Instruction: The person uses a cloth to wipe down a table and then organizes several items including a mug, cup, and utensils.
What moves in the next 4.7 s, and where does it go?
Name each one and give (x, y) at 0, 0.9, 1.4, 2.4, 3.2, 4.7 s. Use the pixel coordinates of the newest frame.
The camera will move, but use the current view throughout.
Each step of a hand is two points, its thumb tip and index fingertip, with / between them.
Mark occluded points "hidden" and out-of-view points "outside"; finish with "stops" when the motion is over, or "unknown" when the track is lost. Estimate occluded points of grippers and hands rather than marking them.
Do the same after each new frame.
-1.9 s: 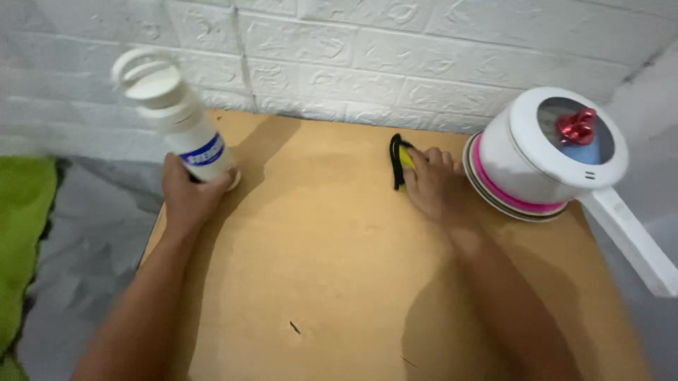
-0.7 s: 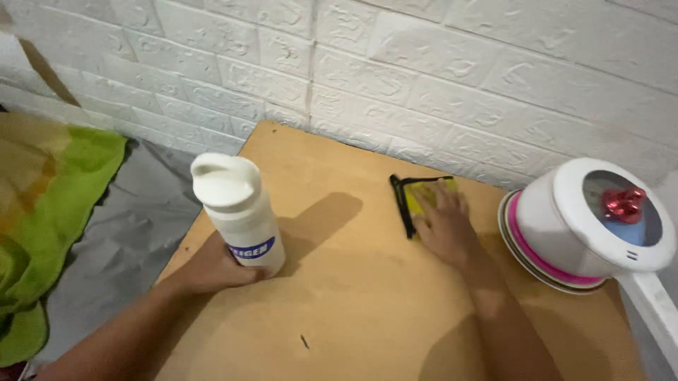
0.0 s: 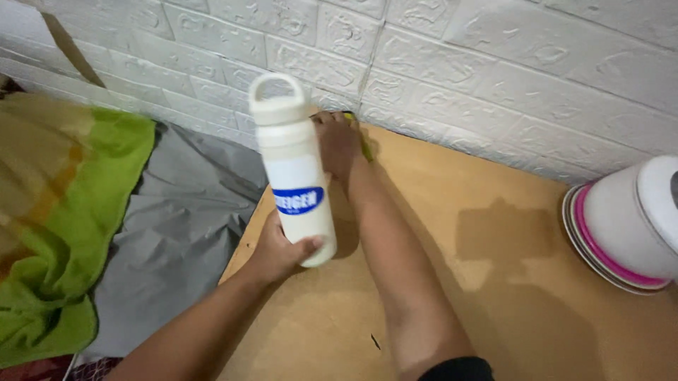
white Steiger water bottle: (293, 175) (276, 162) (282, 166) (353, 81) (383, 96) (383, 96)
yellow cloth with black trim: (356, 132) (403, 321) (470, 169) (518, 268) (516, 267) (507, 274)
left hand: (322, 239)/(316, 214) (290, 213)/(283, 187) (302, 212)/(290, 198) (348, 136)/(328, 104) (469, 296)/(478, 248) (552, 224)/(535, 177)
right hand: (318, 140)/(315, 118) (421, 349)/(406, 317) (459, 167)/(471, 150) (530, 291)/(530, 251) (546, 298)/(545, 262) (568, 315)/(560, 309)

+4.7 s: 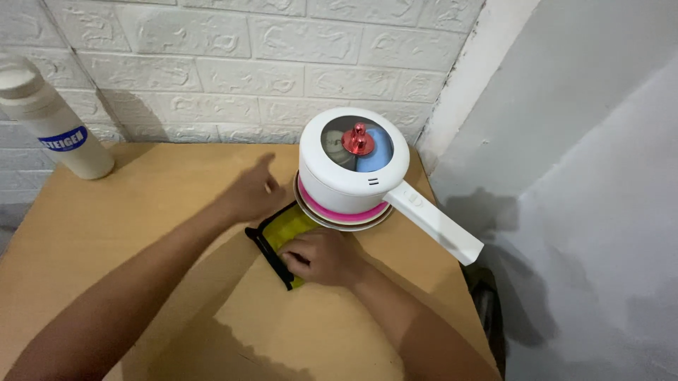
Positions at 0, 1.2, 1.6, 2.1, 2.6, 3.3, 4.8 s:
white pot lid with red knob: (356, 146) (203, 199) (199, 209) (188, 209) (189, 215) (189, 215) (197, 216)
beige ceramic mug: (336, 146) (336, 146) (336, 146) (336, 146) (335, 153) (161, 247) (79, 262)
left hand: (288, 189)/(271, 154) (206, 199)/(193, 175) (201, 210)/(191, 190) (237, 215)/(232, 184) (342, 172)/(340, 130) (144, 241)/(163, 215) (218, 263)/(213, 204)

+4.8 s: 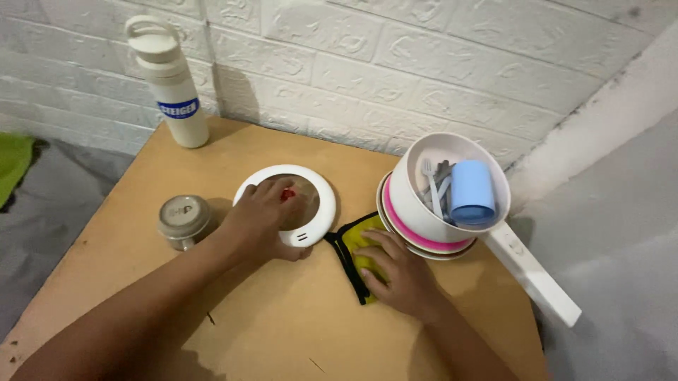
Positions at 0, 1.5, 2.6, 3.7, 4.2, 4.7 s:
yellow cloth with black trim: (360, 254) (322, 156) (302, 194) (257, 219) (334, 266) (336, 262)
white pot lid with red knob: (286, 203) (210, 143) (225, 149) (222, 147) (239, 156) (257, 162)
left hand: (301, 254)/(306, 195) (207, 155)/(200, 131) (228, 173)/(213, 138) (226, 166)/(214, 136) (238, 185)/(230, 143) (247, 201)/(245, 152)
right hand: (363, 274)/(359, 253) (298, 158)/(313, 135) (281, 212)/(286, 176) (241, 247)/(245, 208) (324, 293)/(327, 250) (323, 285)/(325, 244)

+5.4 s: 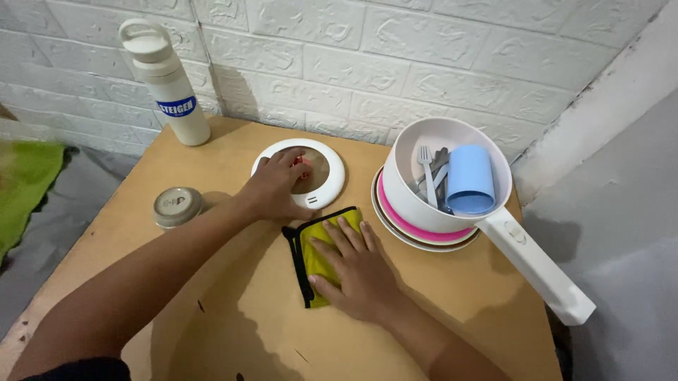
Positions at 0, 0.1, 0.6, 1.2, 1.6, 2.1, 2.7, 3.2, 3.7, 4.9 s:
yellow cloth with black trim: (323, 254) (323, 254) (323, 254) (323, 254) (323, 254) (323, 254) (310, 260) (205, 182) (186, 228) (191, 284)
beige ceramic mug: (178, 208) (178, 208) (178, 208) (187, 211) (236, 193) (258, 182) (143, 206) (124, 199) (118, 196) (123, 197)
left hand: (309, 218)/(307, 171) (316, 212)/(309, 167) (249, 205)/(246, 163) (208, 236)/(167, 181) (243, 204)/(238, 178) (265, 184)/(259, 164) (146, 213)/(139, 189) (141, 213)/(134, 183) (132, 200)/(129, 182) (144, 204)/(134, 180)
right hand: (312, 280)/(314, 239) (311, 279)/(315, 238) (312, 279)/(315, 239) (314, 279)/(316, 238) (312, 280)/(314, 240) (315, 282)/(316, 240) (309, 290)/(299, 248) (203, 211)/(207, 179) (189, 260)/(177, 218) (205, 308)/(179, 289)

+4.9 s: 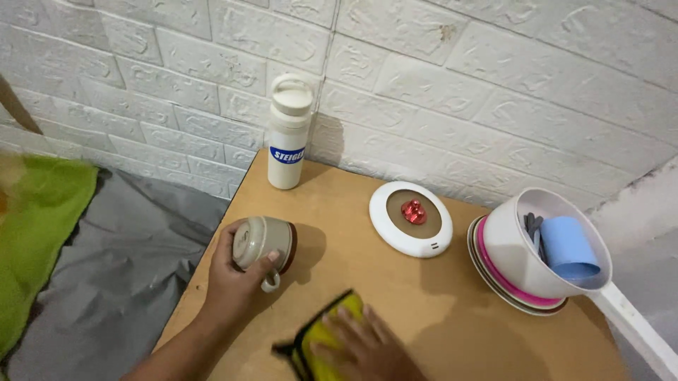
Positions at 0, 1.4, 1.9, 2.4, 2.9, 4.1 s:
yellow cloth with black trim: (328, 341) (289, 222) (328, 242) (313, 257) (355, 303) (352, 268)
beige ceramic mug: (264, 247) (261, 245) (250, 239) (263, 244) (332, 297) (320, 278)
left hand: (273, 252)/(255, 225) (266, 255)/(247, 223) (253, 244)/(239, 225) (271, 253)/(254, 223) (337, 328)/(328, 263) (333, 308)/(317, 247)
right hand: (327, 363)/(313, 345) (266, 264)/(269, 217) (323, 263)/(320, 229) (323, 294)/(307, 262) (374, 321)/(370, 311) (363, 285)/(375, 266)

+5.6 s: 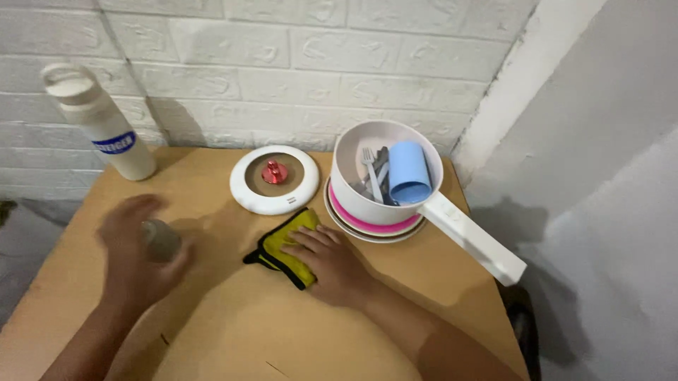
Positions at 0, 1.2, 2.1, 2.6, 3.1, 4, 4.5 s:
yellow cloth with black trim: (288, 249) (301, 251) (301, 251) (301, 251) (301, 251) (328, 293) (320, 269)
light blue plastic cup: (409, 173) (361, 178) (316, 252) (251, 233) (179, 183) (174, 191) (174, 191)
left hand: (188, 241)/(160, 201) (340, 218)/(334, 177) (234, 316)/(242, 300) (225, 323)/(234, 301) (227, 332)/(236, 306) (231, 327)/(240, 306) (242, 319)/(249, 297)
right hand: (310, 289)/(283, 248) (303, 294)/(295, 243) (302, 275)/(307, 227) (259, 261)/(258, 224) (182, 211)/(202, 169) (314, 287)/(311, 265) (309, 266)/(309, 257)

